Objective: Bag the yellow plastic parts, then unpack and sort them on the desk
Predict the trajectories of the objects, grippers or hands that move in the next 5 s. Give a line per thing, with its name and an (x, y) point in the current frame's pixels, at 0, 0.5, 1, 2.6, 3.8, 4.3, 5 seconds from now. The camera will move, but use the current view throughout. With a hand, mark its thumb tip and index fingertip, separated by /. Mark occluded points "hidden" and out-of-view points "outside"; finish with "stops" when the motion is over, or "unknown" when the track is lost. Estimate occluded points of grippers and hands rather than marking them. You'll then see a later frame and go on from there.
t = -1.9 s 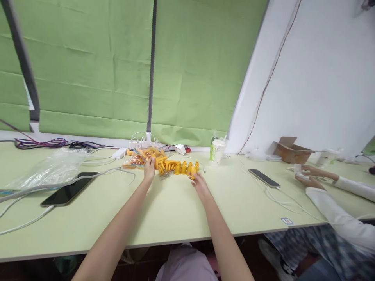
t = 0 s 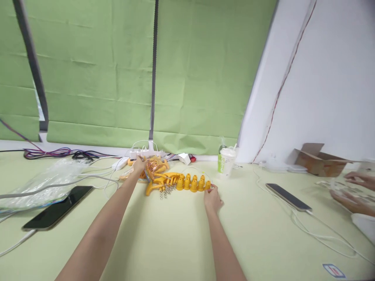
clear zip bag with blue strip: (154, 165) hidden hidden (194, 171) hidden (41, 186) (47, 182)
right hand: (209, 190)/(211, 185) (209, 191)/(211, 185) (208, 190)/(211, 186) (209, 198)/(212, 190) (199, 206)/(197, 200) (198, 207)/(196, 202) (219, 180)/(209, 175)

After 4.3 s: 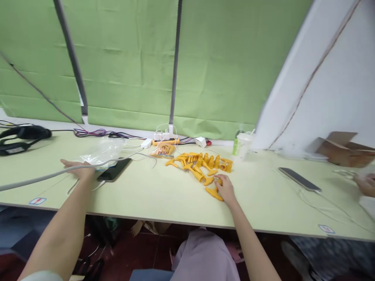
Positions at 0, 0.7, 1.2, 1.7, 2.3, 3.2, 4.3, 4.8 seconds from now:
clear zip bag with blue strip: (164, 150) (164, 150) (164, 150) (164, 150) (164, 150) (164, 150) (164, 149) (157, 153)
yellow capped corkscrew: hidden (228, 156) (237, 151) (231, 183) stops
left hand: (96, 155)/(75, 152) (166, 178)/(168, 178) (207, 187)/(208, 180) (175, 166)/(181, 165) (176, 166)/(179, 163) (178, 166)/(181, 167) (158, 154)/(164, 148) (147, 158)/(150, 158)
right hand: (215, 180)/(214, 177) (235, 161)/(225, 157) (247, 155)/(243, 153) (239, 186)/(228, 178) (211, 171)/(212, 170) (212, 168)/(206, 167) (205, 160)/(206, 167) (210, 170)/(211, 177)

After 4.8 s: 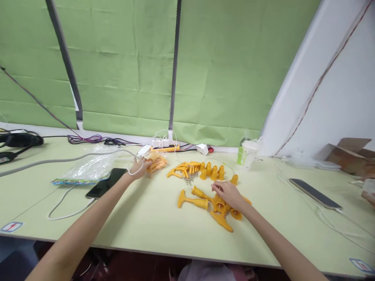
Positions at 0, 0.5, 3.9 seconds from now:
clear zip bag with blue strip: (154, 163) (141, 183) (102, 187)
left hand: (144, 169)/(147, 168) (136, 187)/(136, 175) (100, 179)/(81, 176)
right hand: (213, 185)/(214, 193) (185, 182)/(184, 185) (193, 169)/(196, 164)

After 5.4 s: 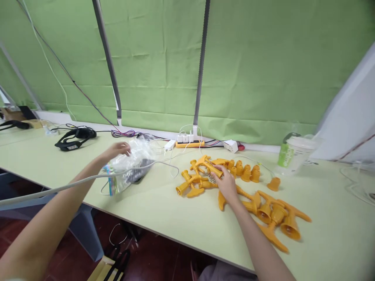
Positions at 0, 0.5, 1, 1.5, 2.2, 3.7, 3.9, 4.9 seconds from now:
clear zip bag with blue strip: (130, 166) (131, 160) (132, 152) stops
yellow T-handle corkscrew: (203, 162) (203, 164) (211, 163) (206, 162) (204, 165) (204, 154) hidden hidden
yellow bell-shaped corkscrew cap: (217, 173) (217, 175) (228, 171) (222, 165) (224, 169) (239, 173) (236, 179) (249, 182)
right hand: (214, 173)/(214, 168) (214, 174)/(213, 168) (223, 166)/(223, 165) (218, 163)/(218, 163) (220, 171)/(221, 168) (244, 179)/(243, 174) (238, 187)/(233, 181) (213, 172)/(218, 168)

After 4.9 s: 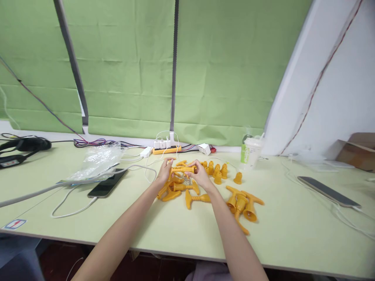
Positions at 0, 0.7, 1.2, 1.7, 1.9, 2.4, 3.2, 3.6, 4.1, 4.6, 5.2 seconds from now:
yellow T-handle corkscrew: (176, 169) (176, 167) (177, 162) (174, 167) (172, 166) (166, 155) (173, 158) (171, 160) (171, 160) (171, 160) hidden
yellow bell-shaped corkscrew cap: (191, 169) (194, 169) (197, 166) (193, 170) (195, 167) (202, 170) (206, 172) hidden hidden hidden hidden
yellow T-handle corkscrew: hidden hidden hidden hidden hidden hidden hidden (181, 170) (181, 168) (179, 166) (174, 166)
yellow bell-shaped corkscrew cap: hidden hidden hidden hidden hidden hidden hidden hidden (197, 166) (197, 164) (191, 171)
left hand: (174, 159)/(176, 160) (177, 164)/(173, 170) (175, 160)/(180, 159) (175, 163)/(173, 169) (172, 160)/(172, 163) (166, 149)/(164, 155) (175, 153)/(177, 152) (180, 167)/(182, 167) (187, 172)/(190, 166) (178, 162)/(179, 172) (173, 163)/(171, 169)
right hand: (185, 172)/(191, 168) (192, 169)/(198, 167) (194, 165)/(199, 165) (190, 171)/(195, 169) (193, 168)/(192, 166) (201, 164)/(199, 161) (197, 169)/(196, 170) (191, 188)/(189, 187) (192, 163)/(192, 165) (195, 166)/(196, 164) (189, 174)/(194, 171)

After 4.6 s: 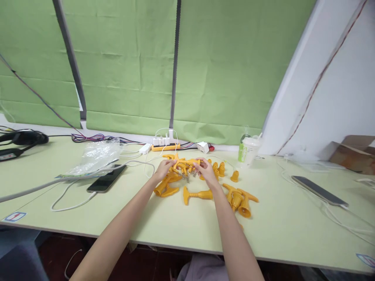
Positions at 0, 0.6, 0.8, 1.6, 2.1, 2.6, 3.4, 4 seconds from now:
yellow T-handle corkscrew: (179, 163) (174, 163) (174, 160) (165, 143) (177, 153) (175, 157) stops
yellow bell-shaped corkscrew cap: (195, 162) (190, 169) (191, 167) (206, 163) (211, 165) (210, 165) hidden hidden
left hand: (177, 160)/(177, 170) (171, 161)/(169, 166) (171, 162)/(173, 157) (164, 142)/(161, 148) (179, 151)/(175, 155) unknown
right hand: (193, 164)/(195, 162) (187, 171)/(192, 168) (187, 171)/(192, 167) (204, 162)/(204, 159) (210, 167)/(210, 163) (212, 178)/(209, 169) (178, 181)/(176, 172) (181, 168)/(177, 169)

